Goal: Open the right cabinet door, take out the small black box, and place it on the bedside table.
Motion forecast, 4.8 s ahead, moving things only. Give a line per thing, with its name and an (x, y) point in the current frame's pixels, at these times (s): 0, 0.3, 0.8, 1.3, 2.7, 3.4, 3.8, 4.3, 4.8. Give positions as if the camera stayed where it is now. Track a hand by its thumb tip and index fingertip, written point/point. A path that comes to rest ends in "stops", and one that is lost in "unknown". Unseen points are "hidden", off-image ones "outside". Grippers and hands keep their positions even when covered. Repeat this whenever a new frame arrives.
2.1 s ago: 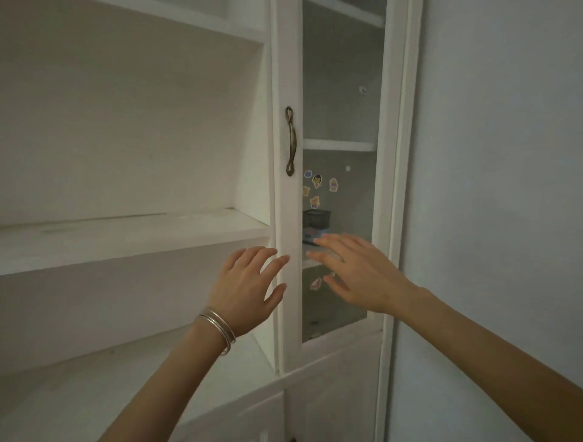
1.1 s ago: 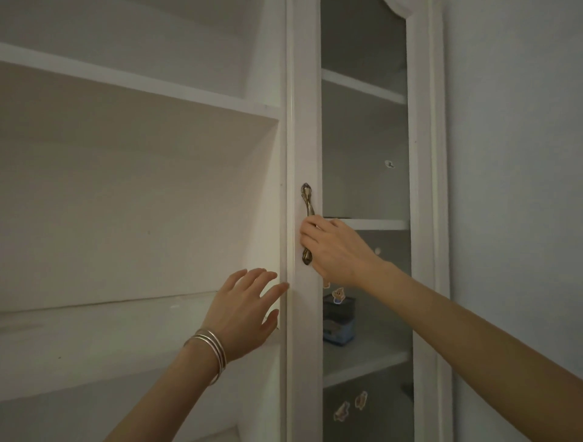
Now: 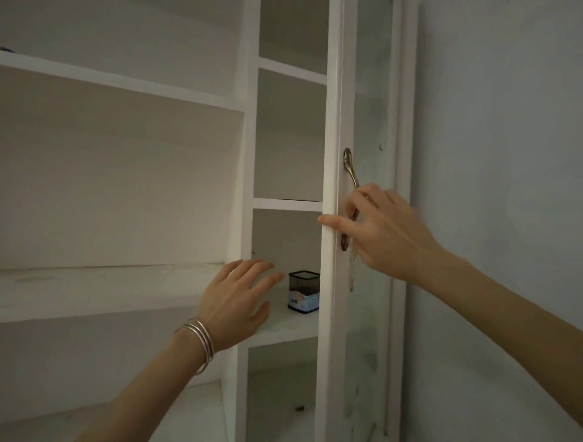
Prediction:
white-framed glass cabinet door with stickers: (366, 196) (434, 203) (505, 213) (506, 213) (403, 208) stops
small flat black box: (298, 200) (298, 200) hidden hidden (301, 200) (314, 201) (322, 201) (320, 202) (267, 266)
left hand: (268, 303)/(278, 276) (348, 309)/(357, 278) (426, 354)/(448, 318) (439, 339)/(451, 308) (273, 226)/(277, 215) (275, 215)/(281, 206) (280, 214)/(286, 204) (285, 222)/(292, 202) (249, 268)/(250, 268)
right hand: (362, 228)/(328, 211) (461, 236)/(430, 218) (581, 273)/(580, 230) outside (307, 219)/(308, 190) (315, 215)/(312, 194) (318, 214)/(315, 196) (330, 202)/(326, 200) (283, 258)/(281, 255)

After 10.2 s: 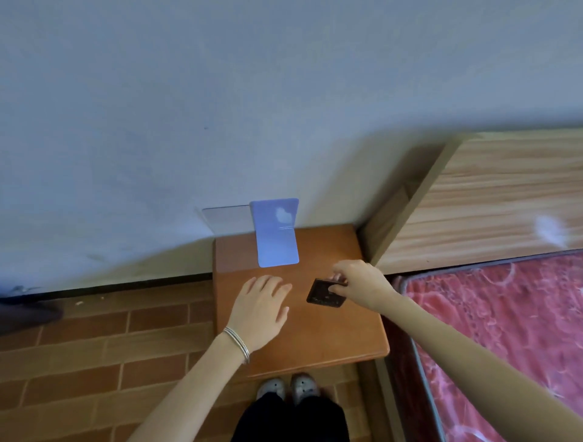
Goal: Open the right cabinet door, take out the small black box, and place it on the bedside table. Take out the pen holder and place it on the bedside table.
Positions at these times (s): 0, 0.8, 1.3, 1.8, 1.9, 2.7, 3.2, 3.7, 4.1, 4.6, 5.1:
small flat black box: (326, 293) (311, 246) (306, 239) (318, 229) (318, 229) hidden hidden hidden hidden hidden hidden
left hand: (283, 316)/(286, 292) (286, 282)/(286, 265) (288, 273)/(289, 257) (311, 261)/(312, 249) (324, 262)/(325, 251) unknown
right hand: (330, 287)/(332, 282) (314, 272)/(312, 260) (306, 264)/(305, 248) (351, 268)/(339, 239) (361, 268)/(353, 234) unknown

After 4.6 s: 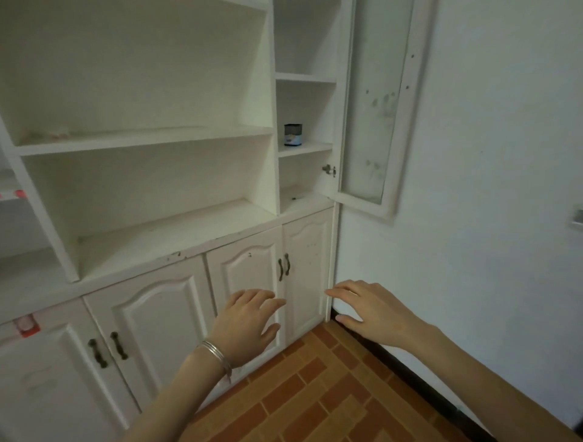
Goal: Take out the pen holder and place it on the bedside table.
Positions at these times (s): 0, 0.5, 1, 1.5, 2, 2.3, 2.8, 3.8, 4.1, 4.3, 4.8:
black mesh pen holder with blue label: (292, 135) (292, 135) (292, 135) (292, 135) (292, 135) (292, 135) (292, 136) (294, 143) (276, 166) (267, 191) (333, 339)
left hand: (278, 325)/(280, 310) (332, 236)/(331, 230) (315, 196)/(315, 193) (309, 181)/(309, 179) (304, 146)/(300, 144) (298, 146)/(294, 145) (293, 144)/(290, 143) (303, 149)/(284, 141) (293, 171)/(267, 165) (289, 194)/(261, 191) (368, 312)/(342, 351)
right hand: (336, 313)/(324, 286) (367, 238)/(357, 230) (346, 200)/(340, 194) (331, 175)/(326, 168) (317, 144)/(313, 137) (302, 133)/(301, 121) (292, 130)/(295, 121) (304, 136)/(292, 125) (289, 156)/(272, 143) (280, 177)/(259, 163) (339, 299)/(314, 320)

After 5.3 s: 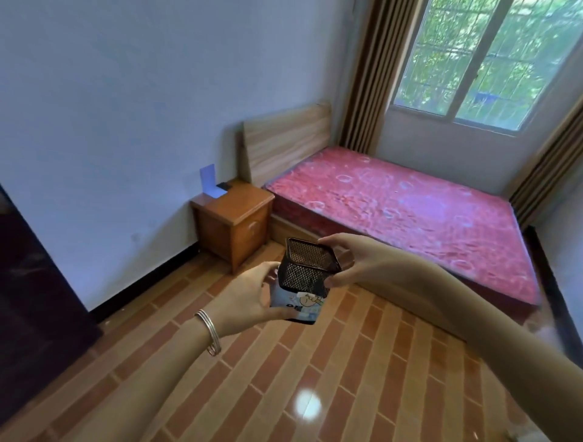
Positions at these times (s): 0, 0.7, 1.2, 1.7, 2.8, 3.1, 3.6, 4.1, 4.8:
black mesh pen holder with blue label: (304, 280) (307, 185) (290, 153) (279, 144) (241, 153) (237, 166) (234, 177) (228, 177) (228, 176)
left hand: (302, 314)/(290, 264) (307, 195)/(297, 173) (291, 159)/(282, 147) (281, 145)/(271, 140) (244, 155)/(236, 154) (241, 169)/(230, 168) (243, 196)/(235, 190) stops
right hand: (323, 280)/(314, 242) (323, 174)/(313, 160) (299, 143)/(292, 131) (286, 135)/(280, 127) (246, 143)/(245, 140) (243, 157)/(242, 155) (241, 173)/(240, 172) (235, 172)/(234, 172) (232, 173)/(231, 169)

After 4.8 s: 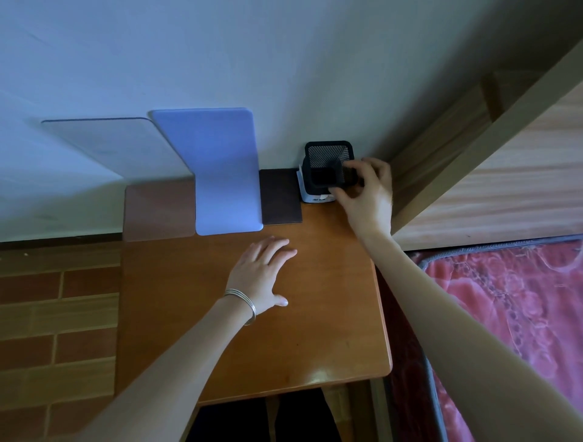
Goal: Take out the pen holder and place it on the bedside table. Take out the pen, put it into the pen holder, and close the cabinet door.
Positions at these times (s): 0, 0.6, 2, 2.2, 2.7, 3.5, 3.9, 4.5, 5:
right hand: (335, 186)/(346, 164) (344, 294)/(340, 260) unknown

